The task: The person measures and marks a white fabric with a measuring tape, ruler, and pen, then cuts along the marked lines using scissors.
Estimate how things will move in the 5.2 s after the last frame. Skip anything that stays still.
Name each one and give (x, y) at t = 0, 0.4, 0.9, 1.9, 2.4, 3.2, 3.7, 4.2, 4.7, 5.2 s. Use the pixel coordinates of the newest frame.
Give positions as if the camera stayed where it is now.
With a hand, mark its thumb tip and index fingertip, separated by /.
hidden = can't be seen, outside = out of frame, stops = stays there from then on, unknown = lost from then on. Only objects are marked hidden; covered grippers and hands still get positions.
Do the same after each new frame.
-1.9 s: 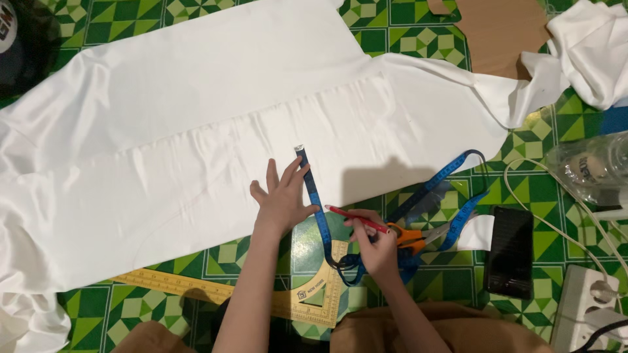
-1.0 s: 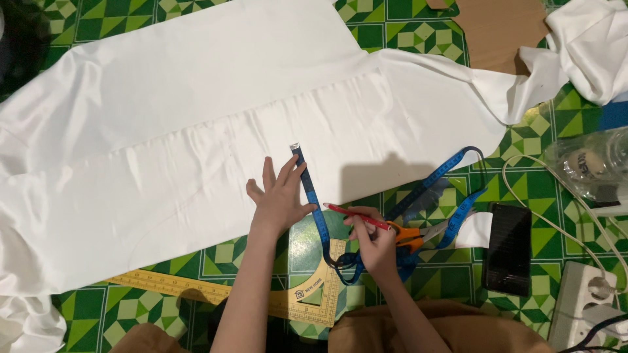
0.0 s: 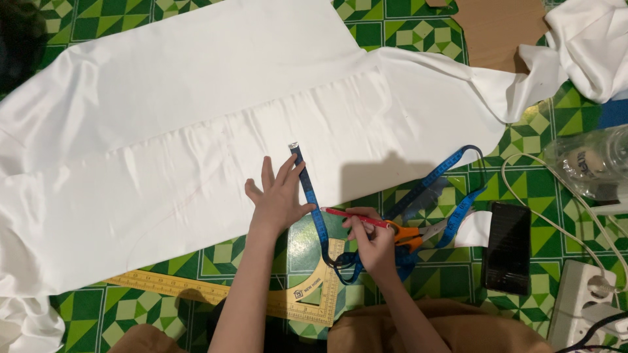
left hand: (313, 212)/(299, 167) (313, 213)/(299, 166) (314, 213)/(300, 166) (315, 213)/(301, 165) (315, 213)/(301, 166) (311, 203)/(298, 157) (311, 200)/(299, 155) stops
right hand: (353, 219)/(348, 212) (353, 220)/(347, 215) (355, 220)/(349, 217) (355, 221)/(351, 230) (359, 220)/(353, 221) (364, 218)/(358, 219) (365, 218)/(358, 217) (364, 219)/(357, 218) (353, 221)/(347, 218) (354, 220)/(347, 218)

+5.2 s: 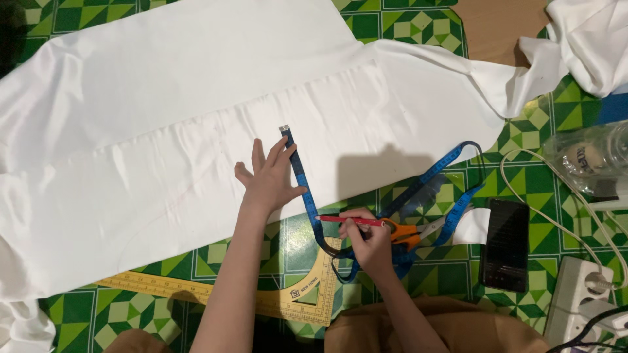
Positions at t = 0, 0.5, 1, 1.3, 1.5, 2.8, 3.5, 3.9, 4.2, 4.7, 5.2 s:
blue measuring tape: (339, 253) (339, 253) (319, 235) (317, 230) (317, 231) (325, 238) (365, 217) (384, 195) (390, 195) (430, 172) (442, 170)
red pen: (351, 220) (350, 219) (362, 153) (314, 112) (307, 108) (420, 167) (457, 176) (403, 192) (405, 192) (453, 176) (465, 173)
left hand: (305, 196)/(292, 150) (304, 197)/(290, 149) (304, 191)/(286, 143) (302, 187)/(284, 140) (303, 187)/(284, 139) (319, 200)/(297, 144) (357, 194)/(354, 153) (377, 183)/(372, 144) (384, 179)/(376, 140) (423, 164)/(414, 120) (442, 156)/(428, 117)
right hand: (349, 220)/(342, 218) (348, 221)/(342, 219) (351, 153)/(346, 147) (306, 116)/(304, 111) (298, 113)/(297, 112) (413, 165)/(406, 164) (440, 177)/(438, 171) (378, 200)/(395, 194) (388, 205)/(398, 192) (440, 180)/(446, 172) (451, 176)/(458, 174)

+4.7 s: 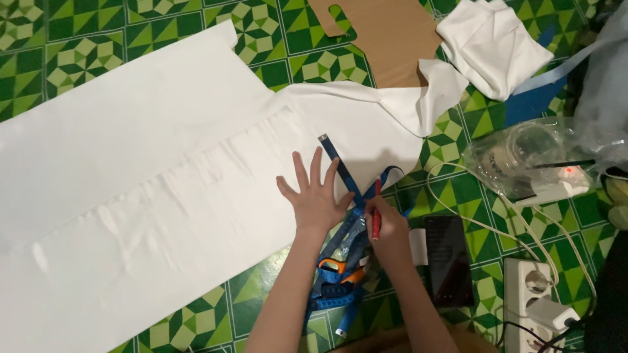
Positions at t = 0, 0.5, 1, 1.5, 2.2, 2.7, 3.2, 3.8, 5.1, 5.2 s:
blue measuring tape: (357, 208) (368, 203) (369, 201) (373, 204) (372, 203) (374, 203) (374, 202) (383, 206) stops
red pen: (377, 208) (389, 202) (390, 196) (398, 198) (397, 194) (399, 197) (396, 197) (407, 187) (415, 183) (414, 184)
left hand: (352, 199)/(334, 161) (366, 190)/(345, 156) (369, 190)/(344, 154) (360, 183)/(344, 153) (355, 182)/(343, 157) (360, 180)/(344, 156) (364, 183)/(344, 157) (370, 183)/(348, 159) (359, 170)/(337, 143) (359, 169)/(336, 142)
right hand: (367, 214)/(369, 206) (378, 207)/(383, 204) (374, 199)/(380, 194) (383, 201)/(390, 199) (379, 199)/(389, 197) (382, 202)/(393, 200) (378, 205)/(391, 199) (394, 190)/(397, 185) (408, 177)/(404, 184) (406, 177)/(402, 185)

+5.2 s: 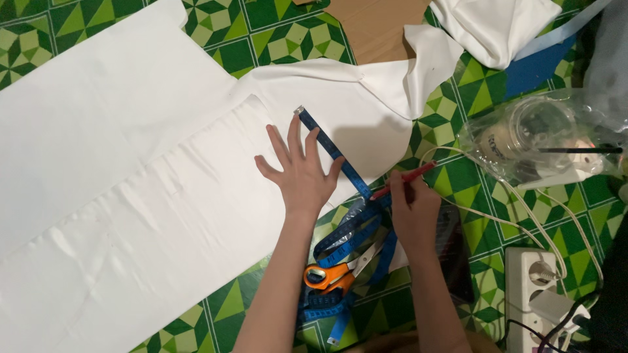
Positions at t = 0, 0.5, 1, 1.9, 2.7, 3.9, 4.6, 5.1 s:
left hand: (341, 162)/(313, 133) (337, 157)/(309, 129) (347, 174)/(320, 140) (350, 178)/(323, 144) (364, 193)/(324, 145) (371, 211)/(334, 162) (379, 217)/(340, 168) (382, 223)/(343, 174)

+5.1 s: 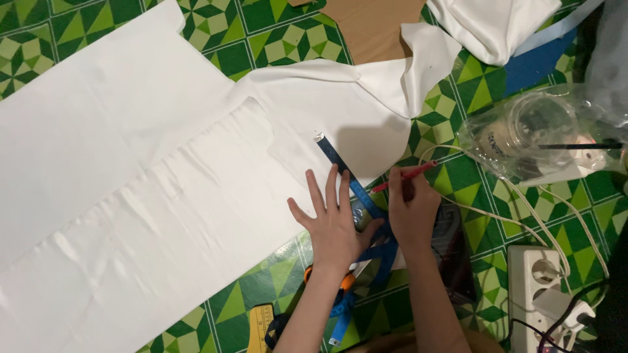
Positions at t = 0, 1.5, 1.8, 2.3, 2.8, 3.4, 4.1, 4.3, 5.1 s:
blue measuring tape: (375, 214) (328, 251) (331, 255) (333, 254) (329, 257) (324, 258) (317, 261) (337, 241) (364, 308)
red pen: (403, 176) (407, 179) (413, 184) (413, 182) (350, 122) (339, 122) (391, 133) (380, 165) (364, 212)
yellow L-shaped tailor's ruler: (259, 328) (259, 328) (259, 328) (259, 328) (259, 328) (259, 328) (259, 328) (259, 328) outside
left hand: (381, 223)/(341, 175) (358, 199)/(333, 166) (373, 210)/(336, 168) (363, 202)/(341, 165) (357, 181)/(340, 157) (355, 196)/(335, 150) (360, 209)/(354, 195) (363, 261)/(364, 249) outside/(209, 351)
right hand: (393, 170)/(394, 177) (399, 173)/(400, 175) (410, 173)/(406, 178) (413, 175)/(406, 177) (343, 126)/(339, 120) (331, 126)/(329, 123) (383, 133)/(381, 135) (371, 163)/(370, 168) (352, 224)/(361, 218)

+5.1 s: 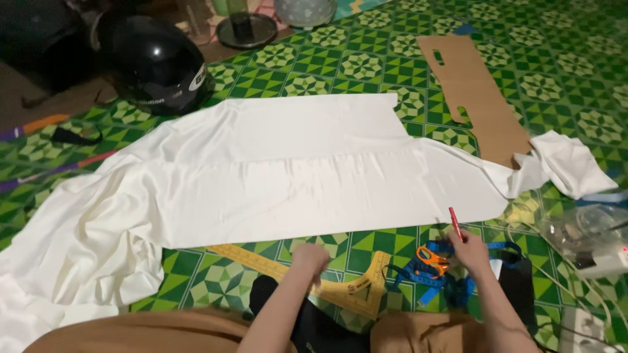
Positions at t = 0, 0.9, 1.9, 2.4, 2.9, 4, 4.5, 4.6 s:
red pen: (456, 227) (525, 245) outside outside outside (358, 183) (433, 160) (463, 165)
yellow L-shaped tailor's ruler: (302, 281) (402, 264) outside outside outside hidden hidden hidden
left hand: (314, 278)/(311, 273) (411, 276)/(415, 245) outside outside outside outside unknown
right hand: (448, 229)/(450, 235) (512, 244)/(503, 248) outside outside outside (341, 190)/(328, 188) (419, 163)/(406, 158) (448, 164)/(435, 159)

